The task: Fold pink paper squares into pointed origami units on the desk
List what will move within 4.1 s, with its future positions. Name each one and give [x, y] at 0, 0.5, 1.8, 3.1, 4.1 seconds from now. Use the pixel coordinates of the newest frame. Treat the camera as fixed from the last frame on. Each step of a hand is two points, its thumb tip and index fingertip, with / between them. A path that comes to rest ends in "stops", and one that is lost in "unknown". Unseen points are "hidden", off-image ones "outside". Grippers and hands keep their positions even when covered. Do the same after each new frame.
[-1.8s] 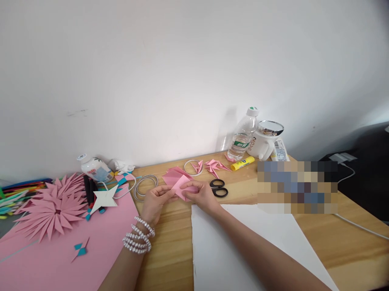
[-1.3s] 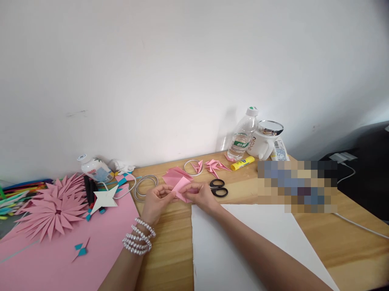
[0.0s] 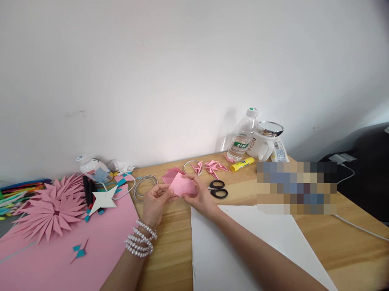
left hand: [175, 191]/[172, 188] [171, 188]/[168, 187] [176, 190]/[178, 183] [178, 193]/[176, 184] [179, 193]/[178, 190]
right hand: [185, 195]/[184, 178] [186, 197]/[182, 172] [181, 190]/[184, 192] [181, 195]/[180, 186] [181, 195]/[180, 187]

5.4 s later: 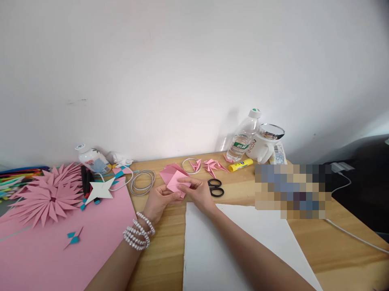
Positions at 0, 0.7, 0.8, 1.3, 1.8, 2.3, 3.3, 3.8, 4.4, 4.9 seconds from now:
left hand: [182, 194]/[181, 189] [180, 195]/[176, 195] [180, 195]/[177, 194] [177, 197]/[177, 194] [178, 196]/[178, 189] [178, 192]/[178, 189] [180, 191]/[172, 187] stops
right hand: [179, 186]/[178, 182] [180, 190]/[178, 185] [180, 189]/[178, 184] [180, 189]/[179, 185] [182, 187]/[179, 183] [181, 187]/[177, 185] [179, 188]/[181, 181] [178, 188]/[181, 181] [179, 188]/[181, 181] [180, 186]/[187, 169]

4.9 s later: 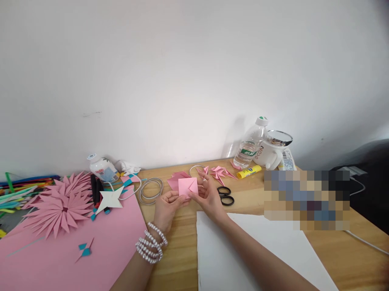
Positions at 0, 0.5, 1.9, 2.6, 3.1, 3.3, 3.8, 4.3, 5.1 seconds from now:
folded pink paper square: [188, 188] [183, 193] [179, 196] [181, 194] [183, 194] [184, 192] stops
right hand: [191, 194]/[197, 176] [190, 195]/[190, 194] [191, 194]/[188, 193] [193, 191]/[191, 191] [193, 193]/[192, 191] [193, 192]/[192, 189] [191, 194]/[190, 189] [190, 197]/[190, 192] [190, 196]/[189, 189]

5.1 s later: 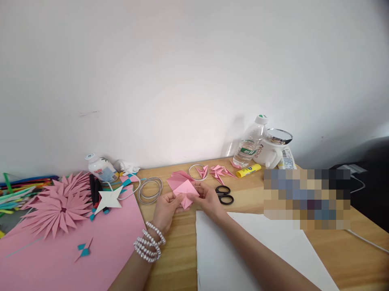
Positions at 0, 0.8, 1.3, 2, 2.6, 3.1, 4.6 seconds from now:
left hand: [186, 195]/[187, 199] [186, 193]/[188, 198] [187, 195]/[189, 200] [193, 199]/[189, 204] [193, 200]/[191, 204] [189, 196]/[186, 204] [184, 194]/[183, 200]

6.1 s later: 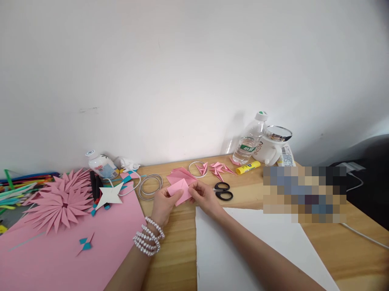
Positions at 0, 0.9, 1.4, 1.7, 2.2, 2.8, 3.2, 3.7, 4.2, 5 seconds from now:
folded pink paper square: [180, 192] [183, 196] [185, 192] [188, 195] [185, 193] [182, 187] [183, 185] [184, 182] [186, 184] [186, 186]
left hand: [185, 191]/[183, 189] [188, 196]/[185, 196] [185, 191]/[185, 187] [188, 193]/[187, 197] [183, 189]/[184, 191] [179, 186]/[181, 185] [179, 186]/[180, 184] [185, 191]/[186, 183] [185, 191]/[187, 185] [182, 189]/[182, 186]
right hand: [188, 189]/[189, 193] [193, 191]/[188, 192] [192, 187]/[192, 181] [192, 187]/[189, 185] [192, 187]/[194, 181] [194, 194]/[186, 192] [187, 196]/[184, 192] [188, 193]/[184, 193] [189, 191]/[189, 191] [188, 193]/[187, 187]

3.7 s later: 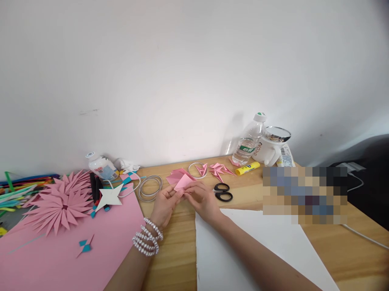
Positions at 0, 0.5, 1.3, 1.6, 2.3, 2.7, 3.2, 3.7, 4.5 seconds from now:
left hand: [185, 192]/[186, 184] [185, 192]/[187, 186] [181, 190]/[182, 187] [182, 190]/[181, 186] [181, 190]/[180, 189] [181, 190]/[181, 190] [180, 190]/[177, 186] [180, 191]/[177, 186] [183, 194]/[179, 190]

